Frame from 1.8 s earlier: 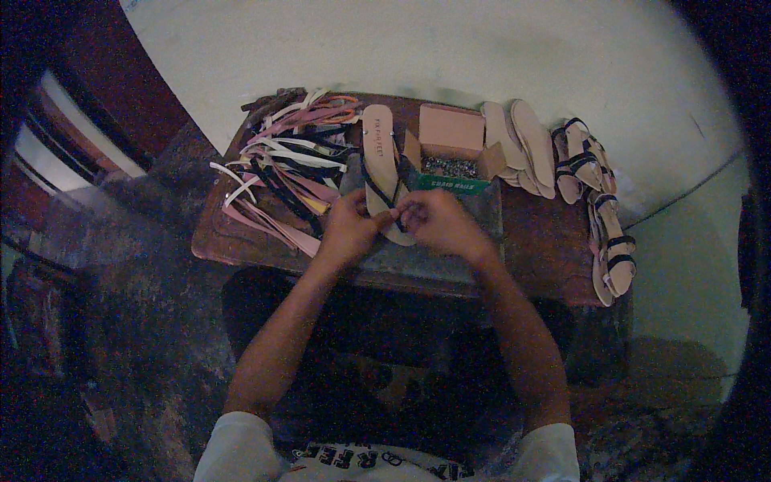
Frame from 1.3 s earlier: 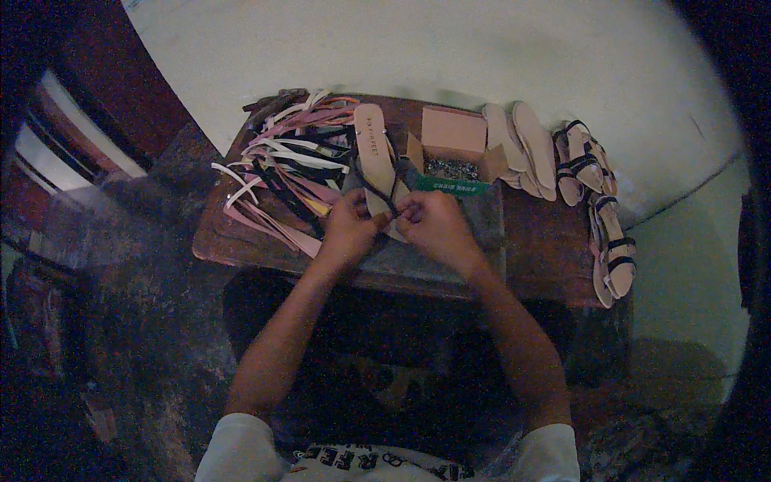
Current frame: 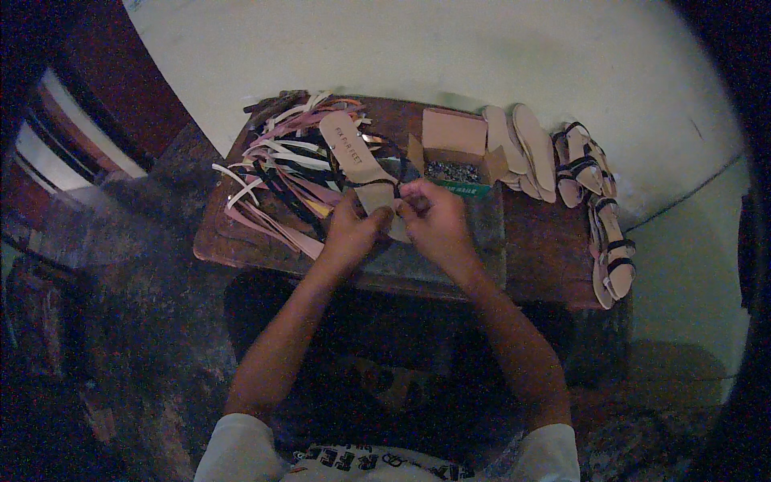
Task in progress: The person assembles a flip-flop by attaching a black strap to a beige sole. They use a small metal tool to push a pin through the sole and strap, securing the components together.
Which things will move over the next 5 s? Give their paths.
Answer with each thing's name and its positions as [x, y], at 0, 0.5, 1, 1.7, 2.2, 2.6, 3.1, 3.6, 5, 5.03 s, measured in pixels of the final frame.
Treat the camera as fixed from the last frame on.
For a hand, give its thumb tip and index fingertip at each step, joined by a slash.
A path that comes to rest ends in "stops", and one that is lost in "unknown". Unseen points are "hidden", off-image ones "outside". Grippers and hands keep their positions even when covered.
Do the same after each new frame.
beige flip-flop sole with black strap: [365, 176] [365, 173] [354, 167] [355, 166] [363, 166] [368, 166] [365, 162] [357, 163] [350, 164] [349, 164]
left hand: [388, 211]/[380, 192] [386, 210]/[376, 193] [384, 202]/[371, 184] [382, 202]/[368, 181] [394, 207]/[375, 182] [394, 208]/[372, 182] [403, 216]/[378, 177] [393, 210]/[386, 193] [381, 199]/[381, 195] [380, 200]/[380, 195]

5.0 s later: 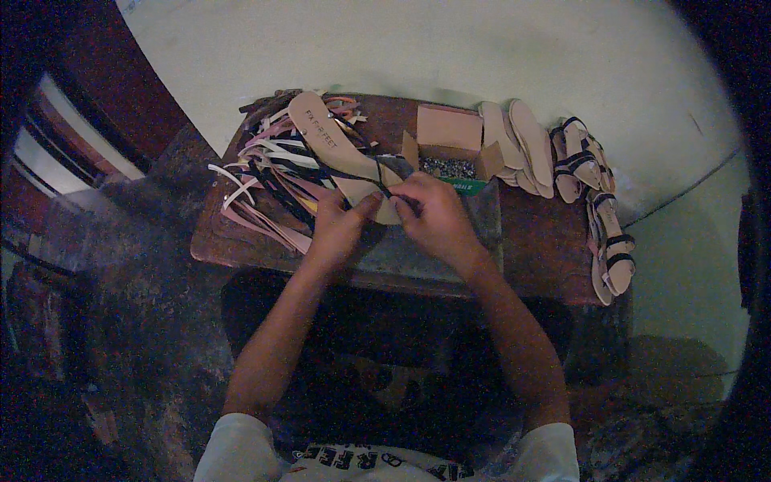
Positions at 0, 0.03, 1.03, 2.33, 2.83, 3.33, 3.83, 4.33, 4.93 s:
small metal pin: hidden hidden hidden hidden hidden hidden hidden [466, 157] [431, 160]
left hand: [377, 197]/[377, 192] [376, 197]/[376, 192] [379, 200]/[375, 196] [383, 200]/[376, 197] [389, 202]/[378, 197] stops
right hand: [398, 200]/[396, 190] [398, 201]/[395, 190] [391, 204]/[390, 192] [398, 210]/[398, 202] [464, 161]/[466, 153] [458, 165]/[456, 161] [459, 163]/[457, 160] [456, 156]/[458, 153] [444, 162]/[448, 160]

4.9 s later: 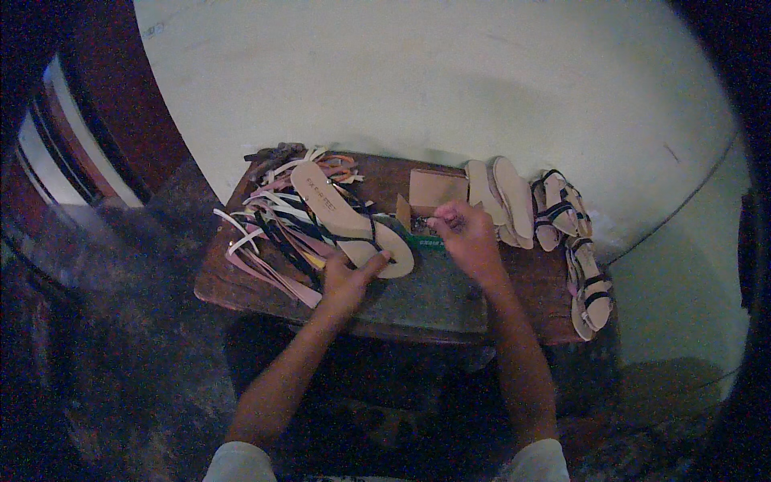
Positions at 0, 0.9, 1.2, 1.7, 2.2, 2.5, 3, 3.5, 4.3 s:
small metal pin: [423, 219] [393, 254] [393, 254] [392, 256] hidden hidden hidden hidden hidden
right hand: [434, 222]/[438, 219] [402, 262]/[401, 255] [400, 263]/[399, 257] [399, 262]/[400, 254] [395, 265]/[398, 257] [394, 266]/[400, 258] [394, 263]/[404, 245] [392, 267]/[395, 250] [392, 268]/[396, 249]

